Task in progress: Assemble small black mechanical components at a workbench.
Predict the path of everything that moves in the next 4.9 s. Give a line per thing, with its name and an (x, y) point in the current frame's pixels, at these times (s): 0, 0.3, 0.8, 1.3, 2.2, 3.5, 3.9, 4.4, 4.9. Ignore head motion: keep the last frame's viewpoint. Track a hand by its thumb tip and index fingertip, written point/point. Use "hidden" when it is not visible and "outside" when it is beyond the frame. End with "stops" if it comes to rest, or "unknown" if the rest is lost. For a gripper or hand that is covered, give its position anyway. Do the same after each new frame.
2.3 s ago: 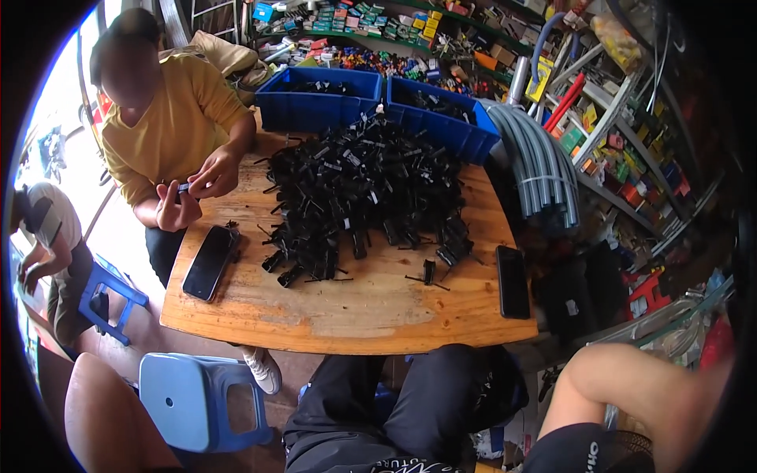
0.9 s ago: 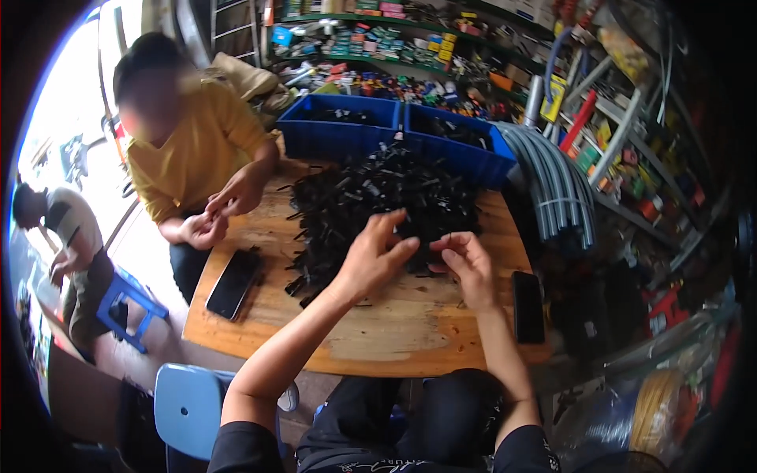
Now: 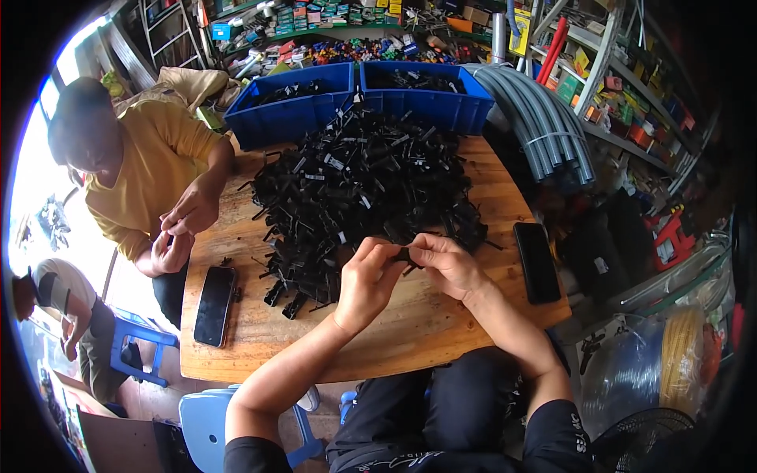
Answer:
small dark hand tool: hidden hidden hidden hidden (354, 250) (368, 258) (366, 259) (373, 262) (373, 265)
small black component: hidden hidden hidden hidden hidden hidden hidden (417, 263) (402, 255)
left hand: (401, 265)/(398, 250) (400, 268)/(396, 252) (389, 254)/(389, 254) (383, 250)/(373, 249) (375, 243)/(378, 241) (393, 251)/(395, 252) (390, 253)/(382, 253) (403, 265)/(400, 256) (403, 263)/(397, 254)
right hand: (415, 249)/(410, 250) (410, 247)/(410, 250) (397, 267)/(394, 239) (401, 254)/(400, 223) (415, 252)/(410, 242) (404, 268)/(397, 237) (404, 270)/(406, 245) (425, 246)/(416, 248) (413, 253)/(413, 249)

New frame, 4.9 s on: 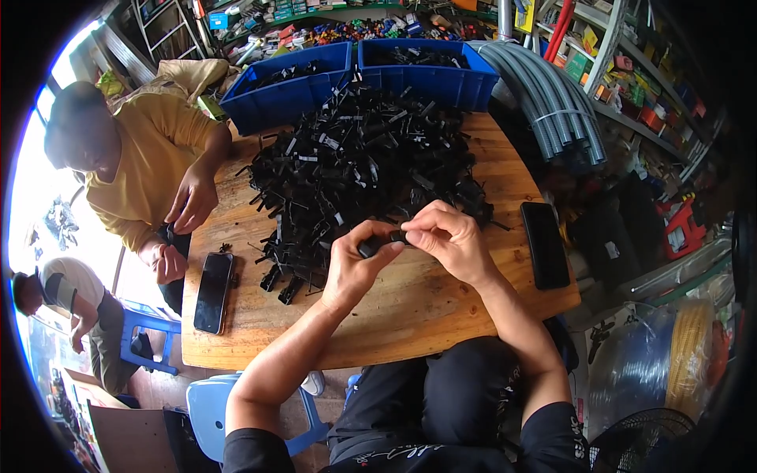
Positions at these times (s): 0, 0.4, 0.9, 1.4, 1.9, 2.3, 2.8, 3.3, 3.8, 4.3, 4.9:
small dark hand tool: (369, 247) (375, 252) (359, 238) (325, 219) (356, 236) (370, 243) (355, 236) (369, 250) (354, 237) (359, 243) hidden
small black component: hidden hidden hidden hidden (399, 236) (403, 251) (417, 213) (403, 244) (393, 236) hidden hidden
left hand: (400, 245)/(394, 235) (398, 250)/(391, 239) (389, 232)/(389, 237) (353, 212)/(344, 217) (382, 238)/(383, 222) (394, 246)/(396, 227) (387, 228)/(381, 222) (398, 251)/(390, 241) (382, 231)/(381, 231) (389, 237)/(387, 235) (412, 252)/(395, 211)
right hand: (410, 235)/(409, 230) (407, 233)/(404, 239) (400, 254)/(396, 223) (392, 245)/(384, 226) (408, 238)/(397, 233) (408, 233)/(400, 236) (421, 210)/(420, 196) (409, 232)/(403, 235) (397, 249)/(394, 220) (399, 248)/(395, 226) (403, 219)/(381, 229)

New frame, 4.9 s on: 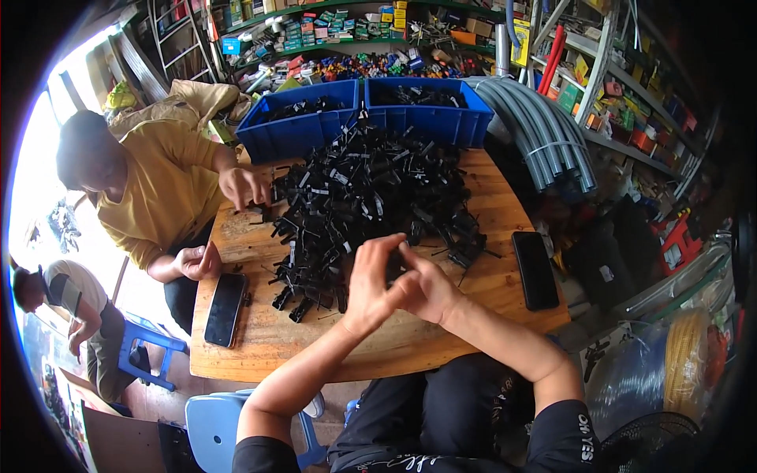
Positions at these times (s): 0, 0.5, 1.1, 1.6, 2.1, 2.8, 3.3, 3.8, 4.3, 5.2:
small black component: hidden hidden hidden (411, 255) (396, 250) (377, 252) hidden hidden hidden hidden
left hand: (411, 276)/(397, 240) (353, 245)/(351, 238) (385, 271)/(387, 248) (400, 264)/(392, 240) (387, 255)/(386, 246) (367, 241)/(366, 247) (379, 255)/(378, 259) (384, 256)/(382, 257) (382, 255)/(382, 256) (373, 255)/(376, 257)
right hand: (404, 248)/(384, 256) (458, 194)/(430, 204) (402, 214)/(396, 211) (416, 237)/(415, 219) (401, 243)/(396, 239) (384, 275)/(382, 246) (385, 265)/(387, 255) (466, 260)/(483, 226) (511, 270)/(539, 255) (396, 265)/(396, 257)

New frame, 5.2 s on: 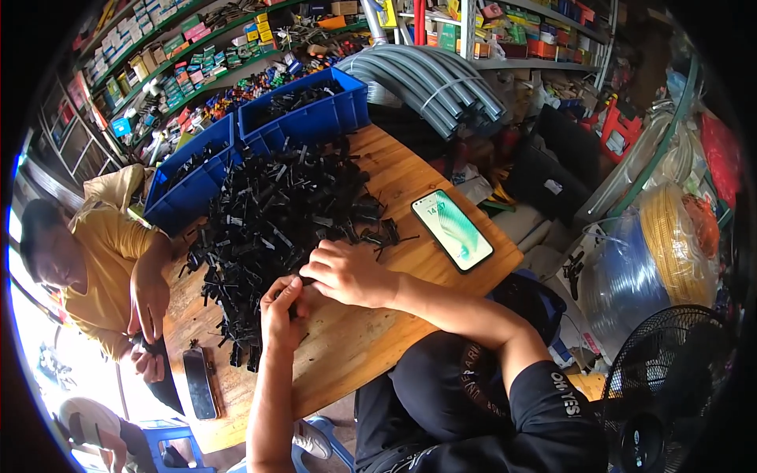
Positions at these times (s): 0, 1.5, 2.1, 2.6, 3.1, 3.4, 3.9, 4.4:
small dark hand tool: hidden hidden (284, 289) (293, 295) (299, 300) (284, 305) (292, 287) (281, 287)
left hand: (294, 280)/(298, 279) (306, 280)/(307, 284) (303, 280)/(304, 269) (318, 286)/(310, 282) (322, 292)/(309, 284) (312, 296)/(300, 289) (311, 275)/(305, 274) (325, 274)/(325, 276)
right hand: (316, 281)/(312, 274) (322, 285)/(317, 272) (324, 268)/(324, 271) (320, 271)/(319, 267) (324, 273)/(324, 276) (316, 278)/(317, 283) (322, 277)/(319, 272) (332, 281)/(319, 267)

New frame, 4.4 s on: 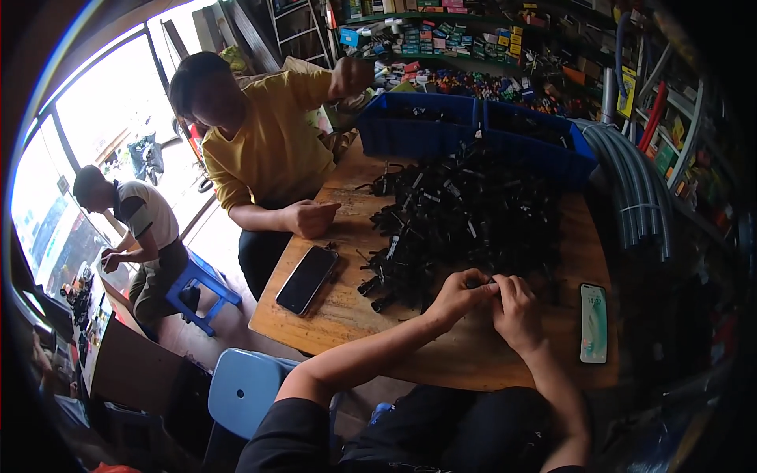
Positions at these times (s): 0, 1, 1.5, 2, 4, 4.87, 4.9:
small dark hand tool: (459, 269) (444, 256) (448, 259) (468, 277) (471, 281) hidden hidden
small black component: hidden hidden (483, 302) (509, 280) (497, 280) (499, 289) (499, 287)
left hand: (496, 287)/(490, 288) (459, 260)/(463, 255) (465, 263)/(466, 257) (491, 283)/(494, 277) (491, 285)/(486, 278) (500, 292)/(493, 292) (500, 292)/(493, 290)
right hand: (494, 296)/(496, 278) (520, 277)/(516, 271) (496, 305)/(496, 296) (541, 270)/(531, 270) (502, 290)/(499, 282) (496, 301)/(498, 281) (497, 298)/(499, 281)

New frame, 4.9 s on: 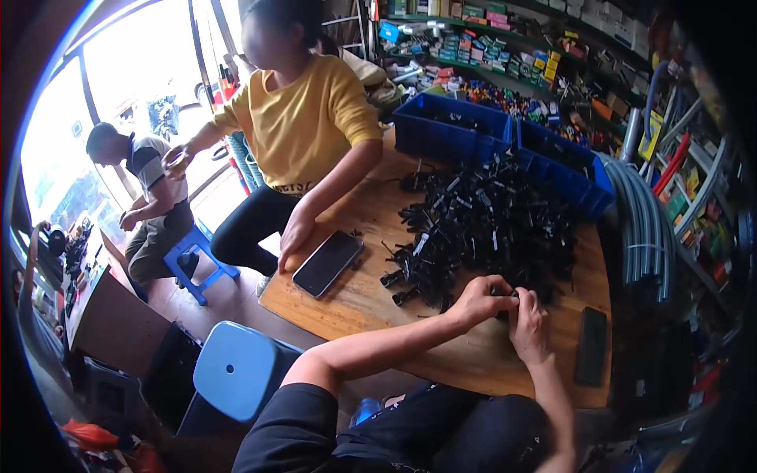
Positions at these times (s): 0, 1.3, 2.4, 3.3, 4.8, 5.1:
small dark hand tool: hidden hidden (500, 301) (484, 287) hidden hidden
left hand: (515, 299)/(508, 296) (525, 294)/(522, 288) (514, 302)/(519, 291) (505, 296)/(503, 294) (512, 288)/(514, 268) (489, 276)/(493, 264)
right hand: (511, 305)/(515, 288) (540, 294)/(542, 282) (530, 294)/(524, 296) (502, 306)/(515, 287) (621, 157)/(601, 160) (528, 256)/(537, 243)

